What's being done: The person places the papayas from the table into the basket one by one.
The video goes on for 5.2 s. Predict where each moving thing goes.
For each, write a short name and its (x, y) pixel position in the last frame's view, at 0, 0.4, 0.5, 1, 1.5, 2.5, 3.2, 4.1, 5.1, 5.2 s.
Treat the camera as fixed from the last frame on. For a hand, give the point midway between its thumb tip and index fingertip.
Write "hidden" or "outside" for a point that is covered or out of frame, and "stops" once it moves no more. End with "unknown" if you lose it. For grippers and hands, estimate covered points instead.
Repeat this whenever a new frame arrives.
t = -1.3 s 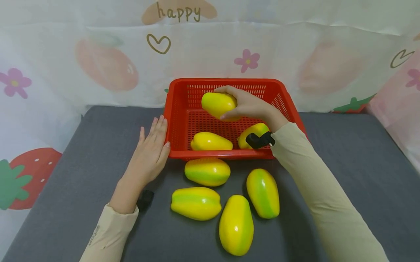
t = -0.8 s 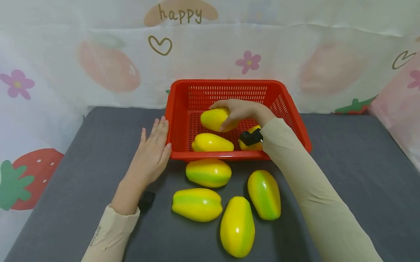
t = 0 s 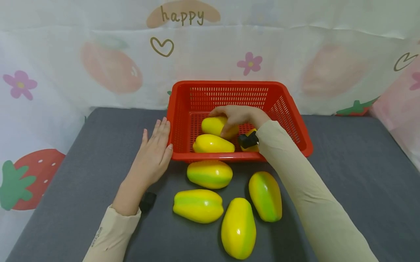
yellow-green papaya: (265, 196) (265, 196) (265, 196) (265, 196) (265, 196) (265, 196) (265, 196) (271, 185) (273, 180) (270, 183)
right hand: (212, 126) (215, 120) (216, 119) (225, 114) (238, 113) (266, 158) (269, 179) (268, 177) (263, 179) (261, 180)

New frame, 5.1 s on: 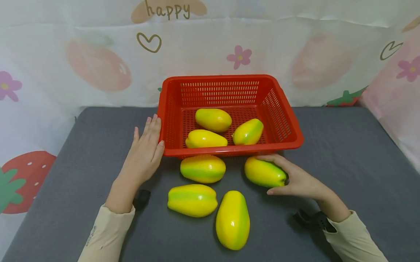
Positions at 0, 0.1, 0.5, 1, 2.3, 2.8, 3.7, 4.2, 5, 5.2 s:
yellow-green papaya: (266, 172) (263, 175) (262, 177) (263, 175) (267, 174) (268, 171) (263, 144) (255, 128) (250, 109) (247, 107)
right hand: (255, 172) (254, 173) (255, 173) (255, 171) (259, 170) (260, 169) (257, 143) (249, 127) (243, 107) (240, 105)

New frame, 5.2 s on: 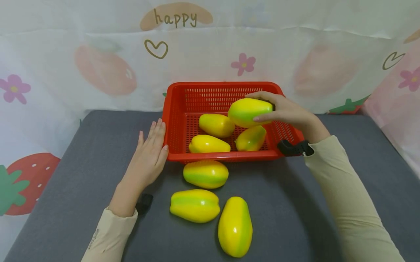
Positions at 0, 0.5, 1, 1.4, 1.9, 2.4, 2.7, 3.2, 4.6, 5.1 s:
yellow-green papaya: (251, 113) (248, 114) (244, 118) (239, 122) (236, 128) (239, 130) (243, 127) stops
right hand: (244, 111) (240, 111) (236, 115) (233, 120) (231, 126) (233, 125) (233, 124) (234, 120) (249, 148) (250, 179)

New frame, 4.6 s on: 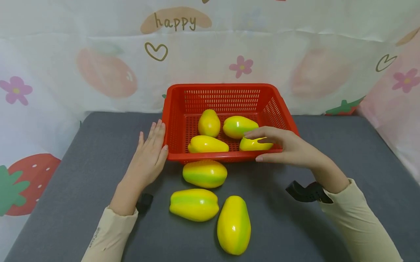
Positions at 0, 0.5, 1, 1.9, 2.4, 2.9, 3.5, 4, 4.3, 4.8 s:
yellow-green papaya: (234, 226) (234, 226) (234, 226) (232, 222) (236, 233) (235, 232) (242, 224) (245, 212) stops
right hand: (247, 148) (248, 178) (246, 199) (238, 198) (229, 206) (224, 212) (232, 209) (235, 197) (237, 195) (236, 198)

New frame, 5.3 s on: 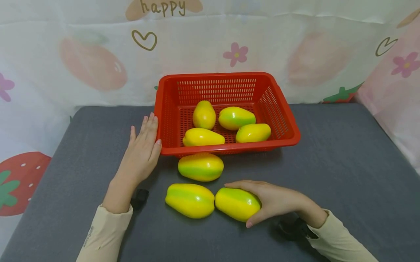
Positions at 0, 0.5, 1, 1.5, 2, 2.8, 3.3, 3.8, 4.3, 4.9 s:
yellow-green papaya: (239, 204) (245, 196) (253, 183) (254, 169) (254, 154) (243, 122) (240, 110) (238, 102) (237, 97) (238, 93)
right hand: (231, 199) (236, 191) (243, 178) (245, 166) (246, 151) (236, 121) (232, 108) (230, 100) (228, 95) (232, 92)

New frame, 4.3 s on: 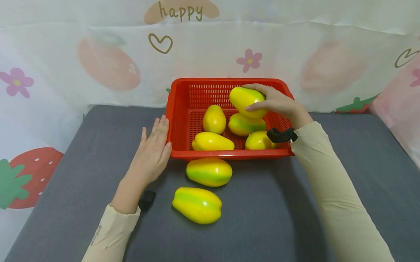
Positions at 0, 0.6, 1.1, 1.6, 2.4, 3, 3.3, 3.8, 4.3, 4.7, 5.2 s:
yellow-green papaya: (249, 102) (250, 98) (252, 100) (253, 103) (256, 109) stops
right hand: (239, 100) (243, 97) (245, 100) (245, 101) (248, 102) (247, 99) (244, 97) (240, 105) (244, 122) (246, 138) (236, 161)

